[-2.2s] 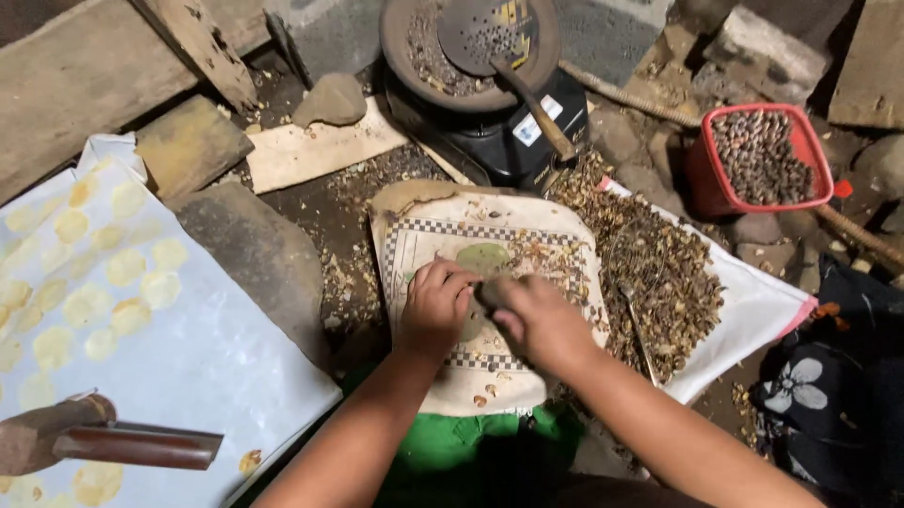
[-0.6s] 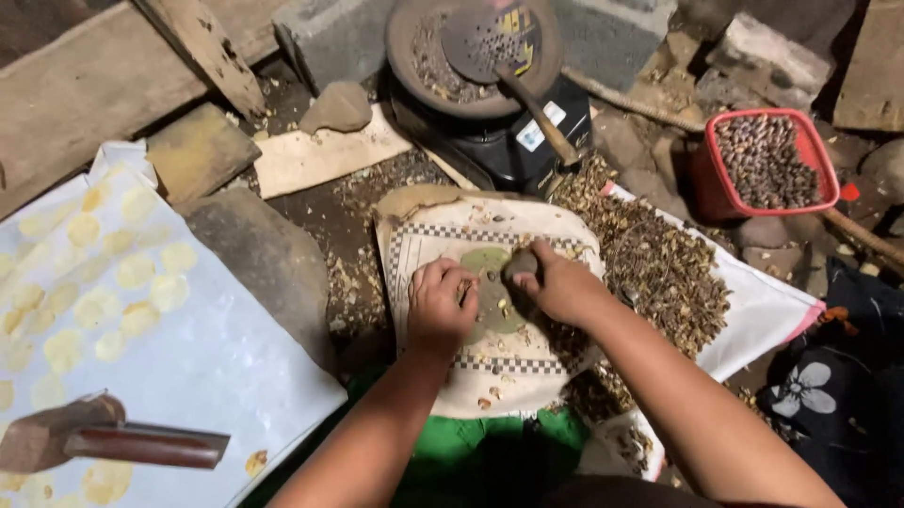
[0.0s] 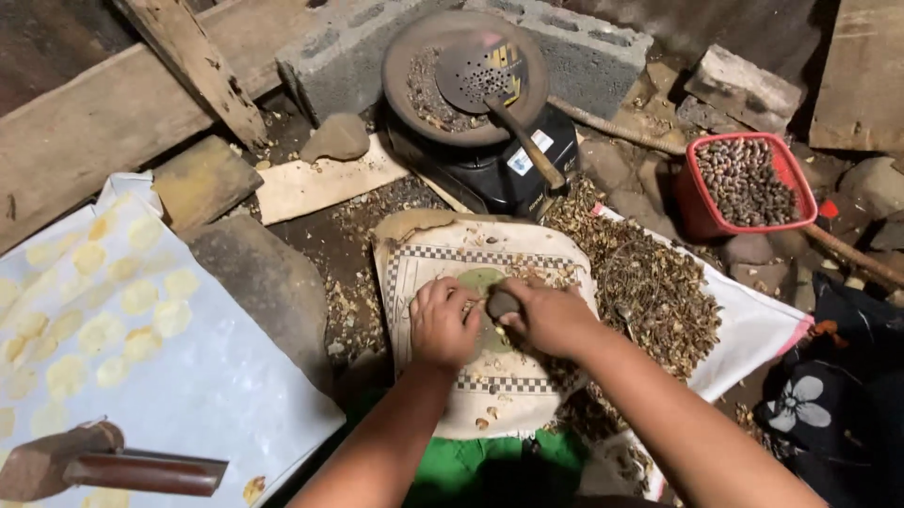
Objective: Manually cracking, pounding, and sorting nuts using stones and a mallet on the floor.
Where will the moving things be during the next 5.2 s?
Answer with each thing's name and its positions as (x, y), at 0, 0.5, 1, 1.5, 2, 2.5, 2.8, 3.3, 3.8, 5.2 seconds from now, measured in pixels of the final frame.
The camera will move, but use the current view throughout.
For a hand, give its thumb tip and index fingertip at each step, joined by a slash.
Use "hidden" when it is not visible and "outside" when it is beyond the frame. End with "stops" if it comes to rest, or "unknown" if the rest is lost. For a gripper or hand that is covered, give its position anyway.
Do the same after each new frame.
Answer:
rounded dark grey stone: (503, 302) (497, 277) (516, 305) (504, 277) (512, 291) (495, 280) (500, 300) (496, 285) stops
left hand: (475, 307)/(474, 297) (464, 304)/(463, 285) (484, 305)/(479, 292) (464, 305)/(461, 291) (482, 307)/(475, 292) (458, 308)/(458, 292) (474, 308)/(470, 297) (457, 307)/(458, 286) (468, 307)/(462, 290) (454, 305)/(451, 285)
right hand: (505, 310)/(504, 275) (496, 294)/(499, 266) (515, 320)/(515, 286) (502, 291)/(512, 262) (509, 313)/(511, 277) (495, 304)/(500, 274) (500, 318)/(501, 284) (494, 293)/(503, 268) (493, 309)/(494, 276) (498, 296)/(509, 269)

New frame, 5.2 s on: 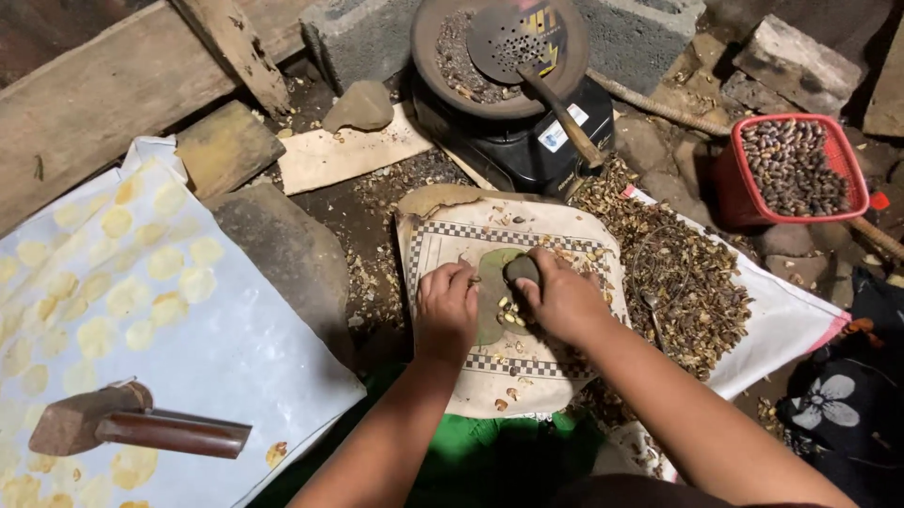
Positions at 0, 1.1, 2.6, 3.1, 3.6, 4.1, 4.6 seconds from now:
rounded dark grey stone: (521, 270) (506, 265) (500, 274) (494, 263) (491, 273) (494, 275) (483, 255)
left hand: (475, 290)/(472, 269) (471, 291)/(470, 268) (469, 285)/(472, 266) (471, 280)/(468, 270) (465, 285)/(465, 270) (462, 308)/(455, 287) (466, 297)/(460, 285)
right hand: (520, 282)/(532, 254) (504, 281)/(508, 256) (505, 287)/(497, 256) (500, 287)/(498, 262) (492, 291)/(488, 259) (499, 294)/(491, 262) (480, 265)/(485, 231)

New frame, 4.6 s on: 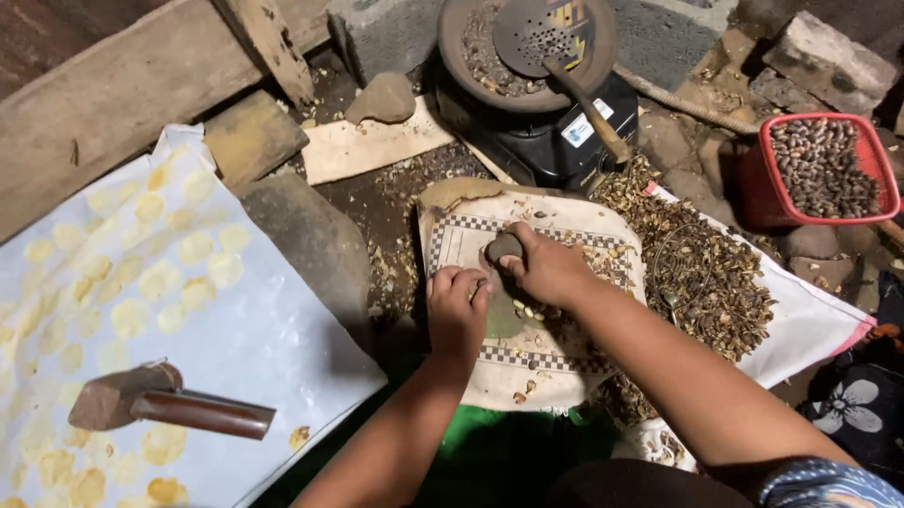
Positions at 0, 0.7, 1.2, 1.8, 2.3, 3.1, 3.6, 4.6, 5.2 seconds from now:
rounded dark grey stone: (504, 250) (536, 255) (514, 245) (571, 255) (591, 258) (591, 258) (591, 258) (612, 242) (603, 247)
left hand: (487, 291)/(482, 278) (500, 269)/(495, 258) (498, 278)/(491, 249) (507, 344)/(494, 295) (513, 370)/(499, 321) (497, 349)/(502, 331) (505, 337)/(503, 331) (518, 293)/(514, 286) (527, 253)/(526, 250)
right hand: (502, 259)/(508, 226) (536, 267)/(543, 235) (515, 252)/(520, 223) (579, 287)/(573, 248) (545, 318)/(543, 307) (537, 310)/(542, 305) (537, 313)/(537, 327) (603, 242)/(601, 221) (586, 264)/(596, 232)

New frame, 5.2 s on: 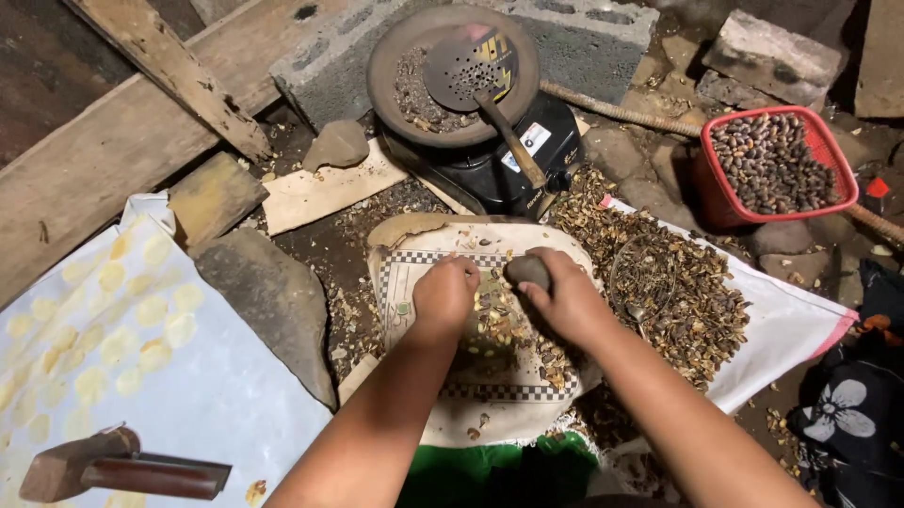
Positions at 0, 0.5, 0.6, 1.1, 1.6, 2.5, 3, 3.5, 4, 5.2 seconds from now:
rounded dark grey stone: (528, 271) (483, 264) (487, 252) (495, 259) (539, 269) stops
handful of pale nut kernels: (496, 317) (496, 317) (496, 317) (496, 317) (496, 317) (496, 317) (496, 317) (496, 317) (438, 315) (432, 360)
left hand: (473, 280)/(473, 276) (404, 283)/(422, 277) (401, 289)/(418, 278) (414, 324)/(426, 318) (439, 342)/(451, 341) (413, 324)/(414, 318) (410, 345)/(405, 339) (432, 302)/(434, 293) (434, 303)/(444, 300) (432, 330)/(437, 342)
right hand: (524, 287)/(533, 253) (481, 281)/(479, 248) (483, 270)/(486, 238) (492, 273)/(502, 243) (494, 269)/(486, 262) (516, 334)/(520, 332) (502, 307)/(499, 306) (483, 303)/(475, 297) (505, 317)/(500, 307) (485, 336)/(492, 318)

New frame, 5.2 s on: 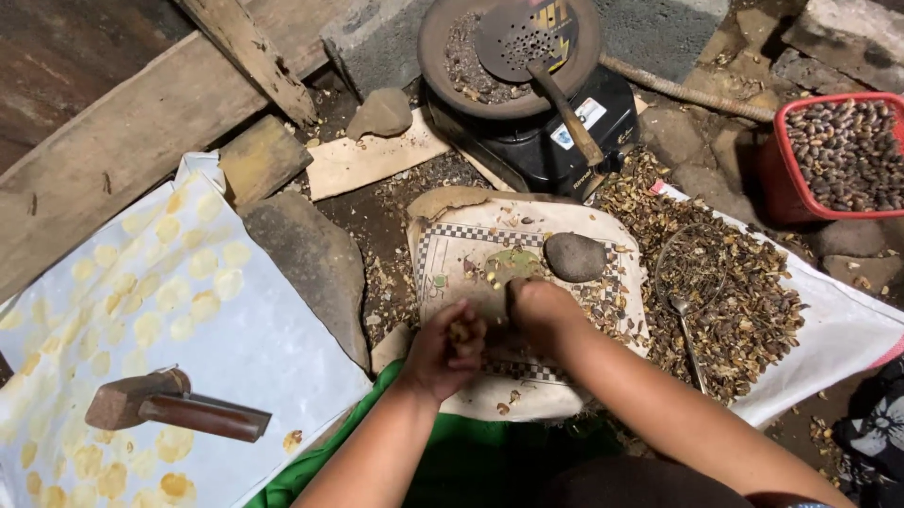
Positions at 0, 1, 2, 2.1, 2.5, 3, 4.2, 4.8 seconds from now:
brown-handled metal mallet: (172, 409) (172, 409) (172, 409) (172, 409) (172, 409) (232, 368) (227, 281) (167, 238)
handful of pale nut kernels: (460, 332) (438, 326) (456, 375) (449, 388) outside hidden hidden (120, 417)
left hand: (460, 305)/(465, 316) (440, 301)/(452, 302) (459, 339)/(476, 336) (444, 337)/(468, 337) (30, 285)/(74, 271) (97, 371)/(96, 365) (106, 364)/(95, 356) (195, 286)/(200, 271)
right hand: (512, 316)/(520, 298) (493, 275)/(494, 273) (483, 340)/(486, 326) (439, 381)/(429, 349) (226, 397)/(234, 372) (228, 381)/(251, 353) (216, 278)/(241, 250) (160, 260)/(188, 233)

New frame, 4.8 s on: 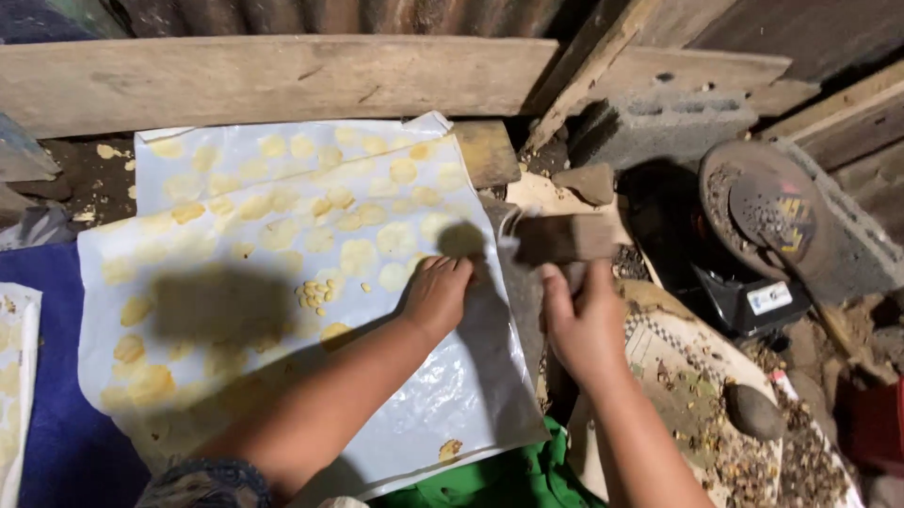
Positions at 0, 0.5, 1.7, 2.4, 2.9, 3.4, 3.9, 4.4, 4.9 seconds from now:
brown-handled metal mallet: (569, 268) (517, 319) (557, 286) (490, 333) (467, 350) (478, 348) (443, 340) (461, 337) (449, 348)
left hand: (459, 283)/(470, 273) (400, 317)/(391, 281) (448, 305)/(448, 292) (368, 326)/(364, 322) (409, 335)/(408, 322) (397, 327)/(398, 317) (390, 331)/(390, 321) (389, 353)/(401, 333) (375, 332)/(360, 292)
right hand: (542, 277)/(562, 266) (501, 321)/(528, 321) (525, 298)/(546, 299) (478, 333)/(505, 318) (468, 347)/(490, 334) (472, 341)/(501, 330) (450, 341)/(471, 333) (452, 339)/(481, 330) (440, 357)/(471, 339)

